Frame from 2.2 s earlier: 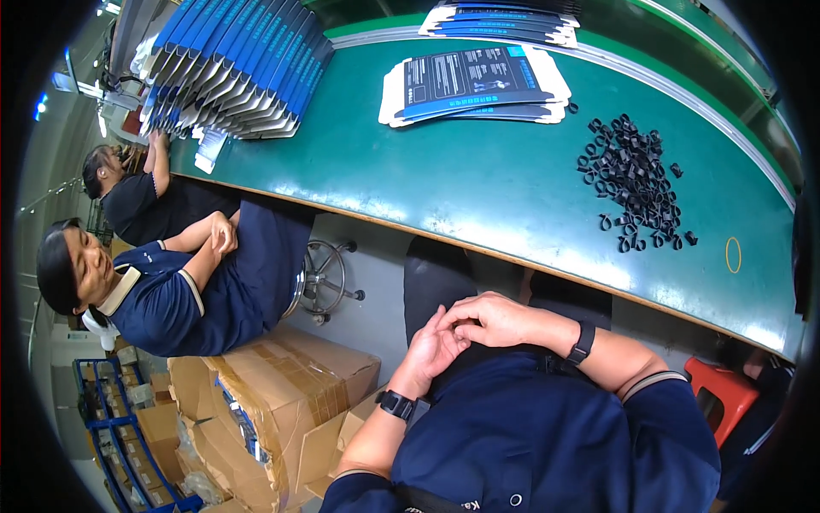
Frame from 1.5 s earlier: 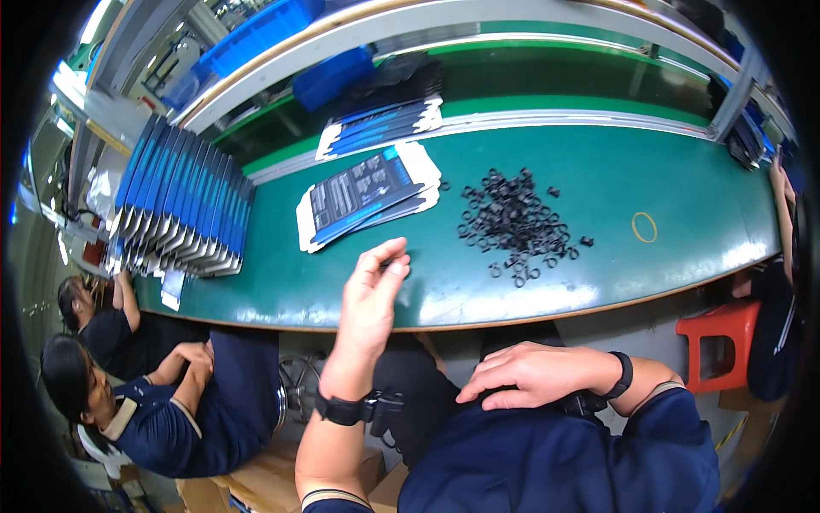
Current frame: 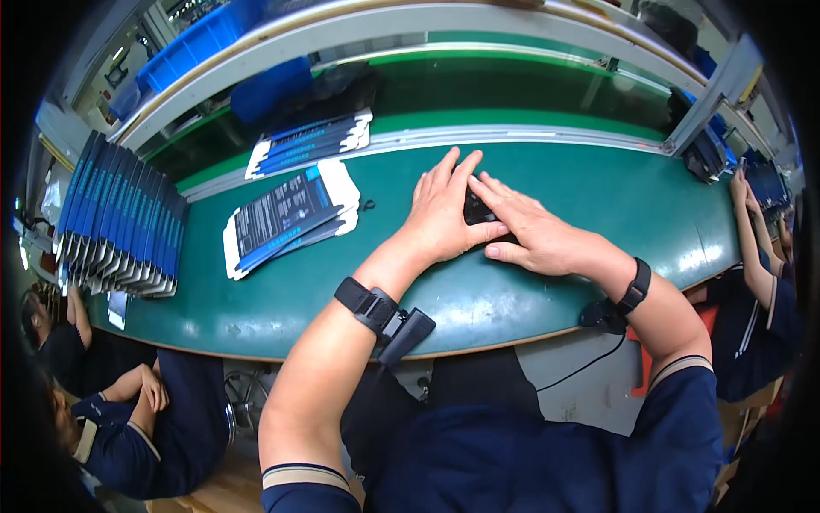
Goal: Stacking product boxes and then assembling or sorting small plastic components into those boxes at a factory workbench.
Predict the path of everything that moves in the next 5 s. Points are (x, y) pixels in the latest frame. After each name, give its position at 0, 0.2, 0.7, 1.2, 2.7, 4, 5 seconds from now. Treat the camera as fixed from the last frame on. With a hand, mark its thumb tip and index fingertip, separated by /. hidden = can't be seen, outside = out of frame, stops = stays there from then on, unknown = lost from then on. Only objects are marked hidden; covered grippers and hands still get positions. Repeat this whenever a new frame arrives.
stack of flat dark blue product boxes: (311, 126) (311, 126) (311, 126) (311, 126) (311, 126) (311, 126) (322, 102)
left hand: (499, 232)/(478, 154) (507, 181)/(487, 130) (442, 158)/(443, 123) (360, 147)/(372, 132) (534, 149)/(534, 139) (451, 147)/(453, 108) (325, 69)/(308, 65)
right hand: (490, 250)/(476, 181) (498, 196)/(486, 127) (532, 106)/(506, 103) (512, 119)/(492, 119) (542, 129)/(525, 118) (521, 125)/(503, 125) (519, 122)/(504, 118)

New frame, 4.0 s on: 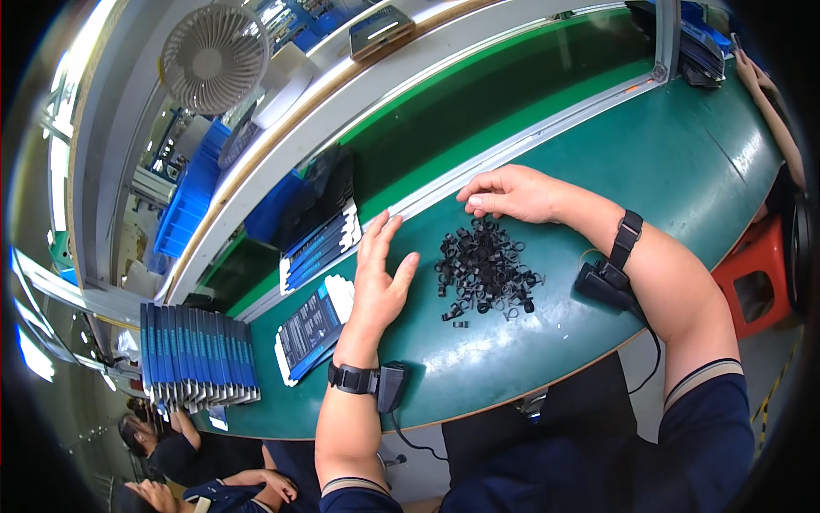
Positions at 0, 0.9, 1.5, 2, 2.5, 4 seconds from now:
stack of flat dark blue product boxes: (318, 231) (325, 207) (327, 203) (325, 207) (331, 196) (326, 214)
left hand: (414, 256)/(400, 218) (307, 191)/(295, 188) (303, 180)/(296, 187) (292, 199)/(290, 198) (307, 174)/(308, 172) (304, 189)/(308, 188)

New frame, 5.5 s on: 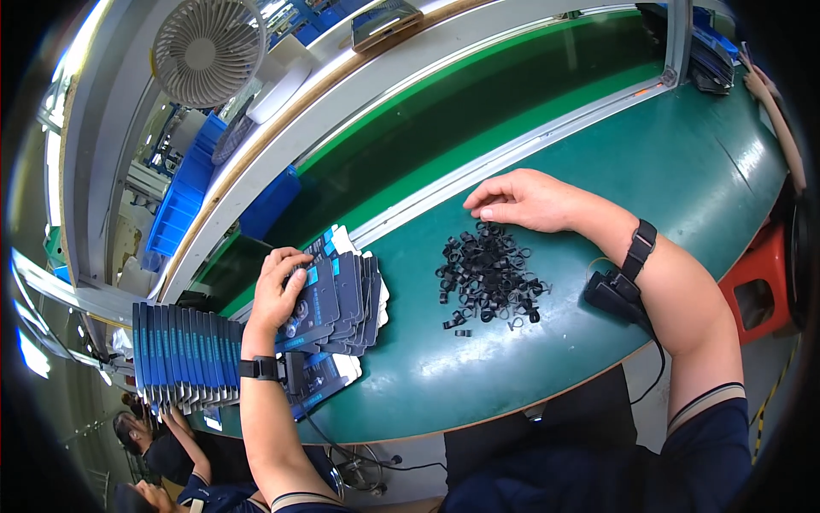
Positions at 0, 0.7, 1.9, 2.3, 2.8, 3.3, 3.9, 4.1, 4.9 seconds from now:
small black plastic ring clip: hidden hidden hidden (514, 179) (503, 195) (427, 244) (406, 268) (408, 270) (437, 227)
left hand: (305, 271)/(308, 262) (505, 343)/(506, 250) (520, 290)/(519, 279) (499, 269)/(498, 267) (478, 269)/(470, 257) (444, 253)/(433, 253) (417, 298)/(401, 277) (423, 308)/(398, 279) (459, 301)/(438, 240)
right hand: (484, 214)/(471, 207) (497, 213)/(481, 203) (506, 218)/(503, 207) (508, 194)/(507, 188) (491, 212)/(484, 203) (432, 247)/(438, 236) (417, 268)/(395, 259) (422, 269)/(395, 258) (444, 227)/(431, 219)

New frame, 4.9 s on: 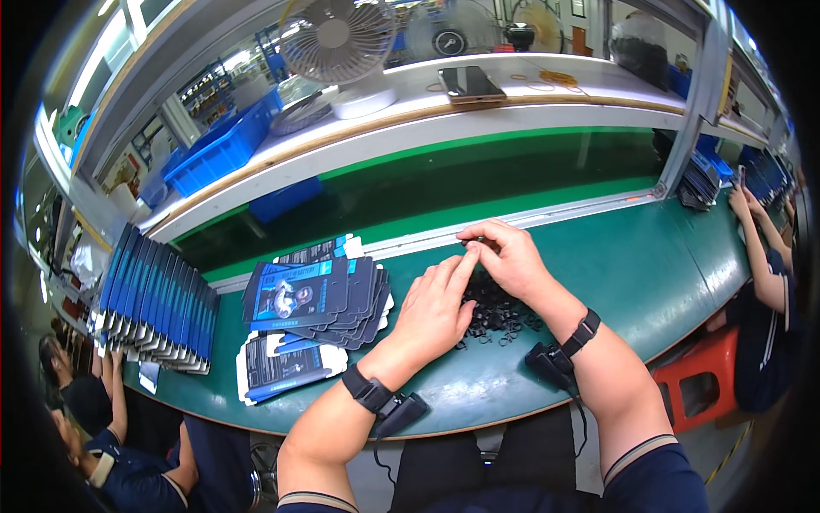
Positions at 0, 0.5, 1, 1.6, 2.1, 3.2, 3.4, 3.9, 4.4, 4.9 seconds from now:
stack of flat dark blue product boxes: (315, 295) (315, 295) (315, 295) (315, 295) (315, 295) (344, 264) (330, 266) (274, 280) (267, 282) (281, 273)
pile of flat boxes with white flaps: (290, 364) (290, 364) (290, 364) (304, 356) (283, 358) (307, 328) stops
single flat blue product box: hidden hidden hidden hidden hidden hidden hidden hidden (259, 298) (290, 233)
small black plastic ring clip: (466, 242) (468, 240) (481, 231) (480, 240) (475, 245) (472, 248) (473, 249) (467, 251) (469, 249) (476, 243)
left hand: (468, 305)/(473, 248) (473, 301)/(478, 245) (401, 322)/(414, 266) (331, 382)/(298, 319) (247, 349)/(231, 336) (411, 335)/(438, 295) (412, 300)/(427, 272) (359, 275)/(354, 256) (325, 265)/(305, 232) (273, 272)/(273, 239)
right hand: (472, 244)/(464, 235) (474, 241)/(471, 234) (489, 233)/(489, 227) (488, 240)/(485, 238) (483, 244)/(479, 241) (479, 247)/(476, 241) (480, 250)/(475, 244) (476, 251)/(471, 246) (477, 251)/(472, 246) (482, 244)/(477, 233)

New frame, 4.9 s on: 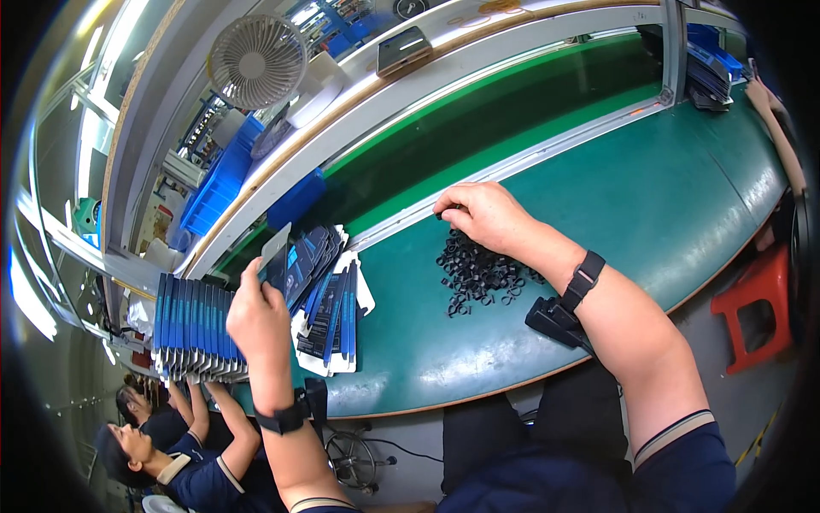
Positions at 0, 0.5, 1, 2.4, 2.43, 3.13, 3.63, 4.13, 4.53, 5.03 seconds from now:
single flat blue product box: (273, 250) (463, 252) (455, 282) (397, 226) (397, 226) (380, 238) (393, 231) (396, 228) stops
small black plastic ring clip: (439, 214) (452, 170) (431, 224) (535, 255) (533, 263) (534, 277) (535, 287) (553, 270) (559, 275) (568, 284)
left hand: (264, 286)/(257, 260) (404, 234)/(395, 201) (392, 233)/(409, 231) (340, 247)/(354, 238) (340, 247)/(354, 238) (337, 252)/(351, 241) (341, 248)/(355, 238) (341, 245)/(354, 237) stops
right hand: (445, 214)/(439, 204) (456, 169)/(451, 169) (437, 225)/(435, 218) (538, 248)/(538, 247) (535, 262)/(536, 260) (440, 244)/(442, 236) (538, 284)/(540, 284) (557, 266)/(560, 268) (561, 271)/(565, 276) (572, 281)/(573, 284)

